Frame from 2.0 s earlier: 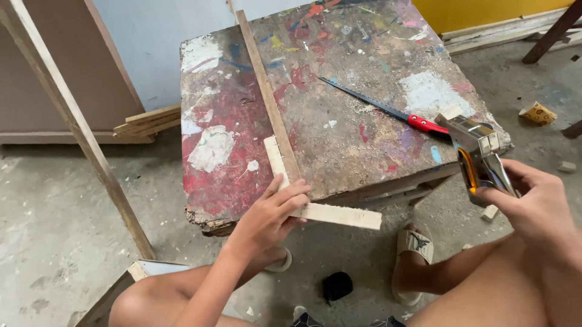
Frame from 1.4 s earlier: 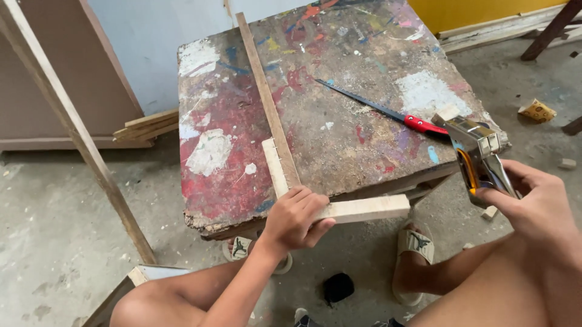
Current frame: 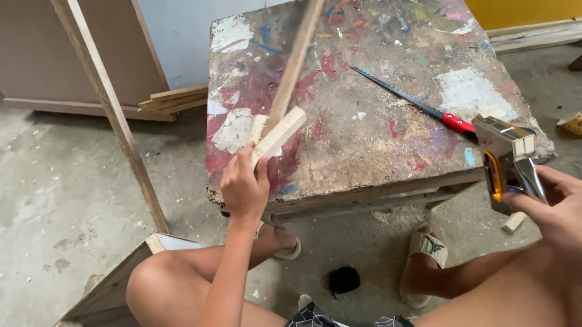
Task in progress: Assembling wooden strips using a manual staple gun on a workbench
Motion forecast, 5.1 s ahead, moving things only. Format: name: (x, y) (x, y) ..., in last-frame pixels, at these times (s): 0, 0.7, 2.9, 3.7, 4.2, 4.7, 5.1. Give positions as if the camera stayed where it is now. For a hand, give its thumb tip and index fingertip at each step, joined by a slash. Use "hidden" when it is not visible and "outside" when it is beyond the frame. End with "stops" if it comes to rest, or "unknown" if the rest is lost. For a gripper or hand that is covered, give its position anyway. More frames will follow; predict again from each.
metal staple gun with orange grip: (507, 163) (512, 166) (507, 156) (522, 165) (516, 164) (521, 172) (520, 170)
long wooden strip with stapled short piece: (289, 77) (340, 91) (321, 107) (300, 109) (276, 115) (275, 100) (271, 94)
short pale wooden strip: (276, 138) (272, 161) (261, 188) (268, 183) (301, 184) stops
left hand: (265, 158)/(254, 147) (260, 186)/(252, 174) (274, 187)/(237, 165) (278, 186)/(238, 177) (322, 169)/(257, 148) (259, 169)/(318, 161) (265, 178)/(306, 174)
right hand: (506, 194)/(507, 174) (509, 198)/(509, 177) (520, 201)/(506, 196) (529, 208)/(520, 206) (515, 199)/(516, 183) (521, 206)/(523, 193) (521, 204)/(523, 192)

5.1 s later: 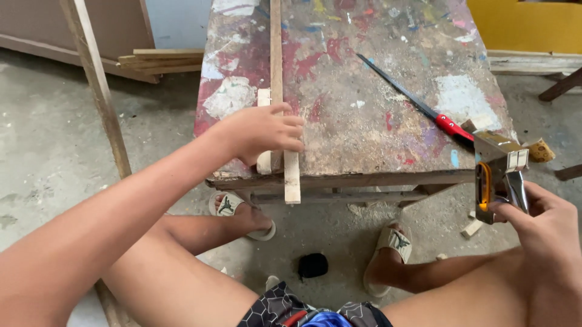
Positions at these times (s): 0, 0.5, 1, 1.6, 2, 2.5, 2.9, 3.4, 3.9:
long wooden strip with stapled short piece: (276, 64) (257, 79) (197, 112) (177, 114) (180, 116) (211, 123) (220, 122) stops
short pale wooden strip: (291, 162) (325, 167) (327, 142) (309, 134) (313, 136) (358, 127) (360, 126) (355, 124) (340, 120)
left hand: (256, 151)/(298, 153) (285, 173)/(309, 152) (314, 180)/(312, 133) (288, 175)/(283, 125) (302, 178)/(324, 123) (362, 168)/(359, 120) (373, 161)/(351, 120) (367, 163)/(366, 117) (369, 167)/(367, 117)
right hand: (493, 208)/(497, 197) (496, 209)/(500, 198) (494, 215)/(502, 189) (491, 207)/(495, 198) (490, 206)/(493, 191) (482, 202)/(488, 179) (489, 210)/(495, 185) (494, 210)/(501, 186) (499, 214)/(505, 191)

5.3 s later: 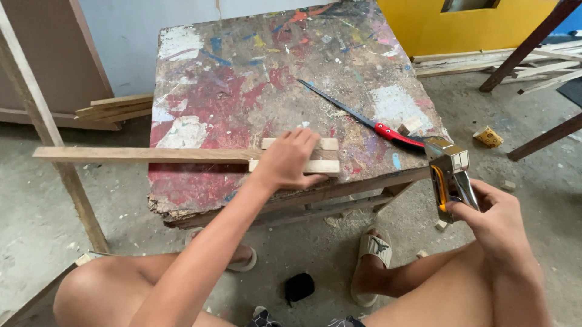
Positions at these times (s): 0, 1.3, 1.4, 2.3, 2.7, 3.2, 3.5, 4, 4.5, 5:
metal staple gun with orange grip: (449, 178) (453, 182) (451, 181) (446, 180) (447, 181) (445, 182) (450, 184) (445, 183) (442, 184) (440, 186)
long wooden strip with stapled short piece: (186, 155) (195, 152) stops
short pale wooden strip: (300, 144) (302, 143) (302, 143) (302, 143) (308, 143) (308, 143) (307, 142) (312, 143) stops
left hand: (328, 179)/(318, 139) (327, 180)/(314, 141) (327, 180)/(317, 136) (327, 180)/(328, 135) (332, 178)/(334, 134) (327, 184)/(332, 126) (310, 182)/(291, 128) (308, 179)/(299, 131) (310, 178)/(297, 139) (323, 180)/(312, 140)

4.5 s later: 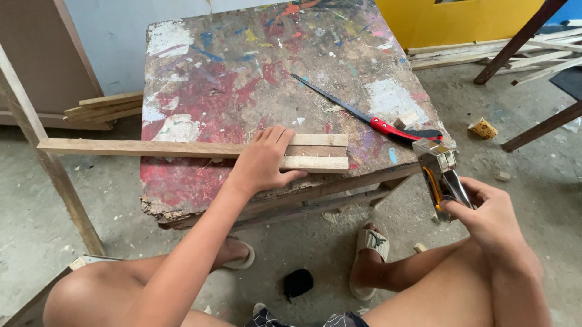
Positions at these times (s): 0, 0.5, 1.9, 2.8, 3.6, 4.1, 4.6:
metal staple gun with orange grip: (440, 178) (438, 181) (383, 151) (369, 141) (369, 139) (379, 143) (382, 162)
left hand: (307, 175)/(293, 136) (321, 177)/(308, 136) (324, 174)/(312, 134) (323, 175)/(310, 137) (321, 174)/(312, 133) stops
right hand: (445, 207)/(442, 188) (441, 208)/(440, 188) (385, 155)/(392, 154) (371, 146)/(387, 139) (383, 148)/(384, 134) (387, 126)/(387, 116) (399, 158)/(398, 163)

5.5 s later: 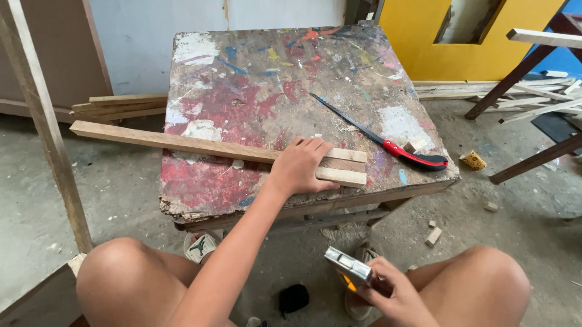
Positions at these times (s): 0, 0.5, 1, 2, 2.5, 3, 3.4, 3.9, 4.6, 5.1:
metal staple gun with orange grip: (353, 271) (327, 275) (317, 266) (293, 247) (322, 281) (347, 282) (343, 268) (401, 212) (387, 193) (390, 192)
right hand: (358, 288)/(360, 282) (330, 294)/(330, 289) (319, 285)/(321, 280) (295, 264)/(309, 270) (333, 292)/(333, 292) (345, 290)/(334, 281) (354, 270)/(338, 261) (401, 213)/(396, 204) (386, 184)/(384, 190) (387, 186)/(382, 189)

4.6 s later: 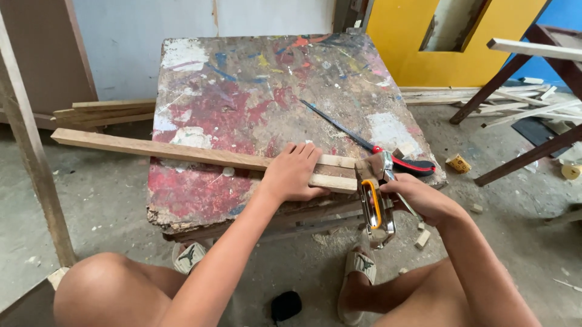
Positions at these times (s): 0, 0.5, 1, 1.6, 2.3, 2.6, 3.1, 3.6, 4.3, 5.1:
metal staple gun with orange grip: (377, 197) (380, 197) (382, 196) (387, 175) (376, 164) (377, 163) (371, 162) (369, 162) (377, 161) (384, 152)
hand saw with red and black handle: (366, 144) (366, 144) (366, 144) (366, 144) (366, 144) (366, 144) (366, 144) (349, 153) stops
right hand: (376, 189)/(375, 194) (377, 191)/(373, 193) (376, 190)/(372, 191) (379, 171)/(383, 173) (382, 176)/(386, 173) (388, 175)/(390, 171) (372, 184)/(387, 173) (361, 187)/(383, 176) (379, 178)/(396, 174) (388, 173)/(402, 166)

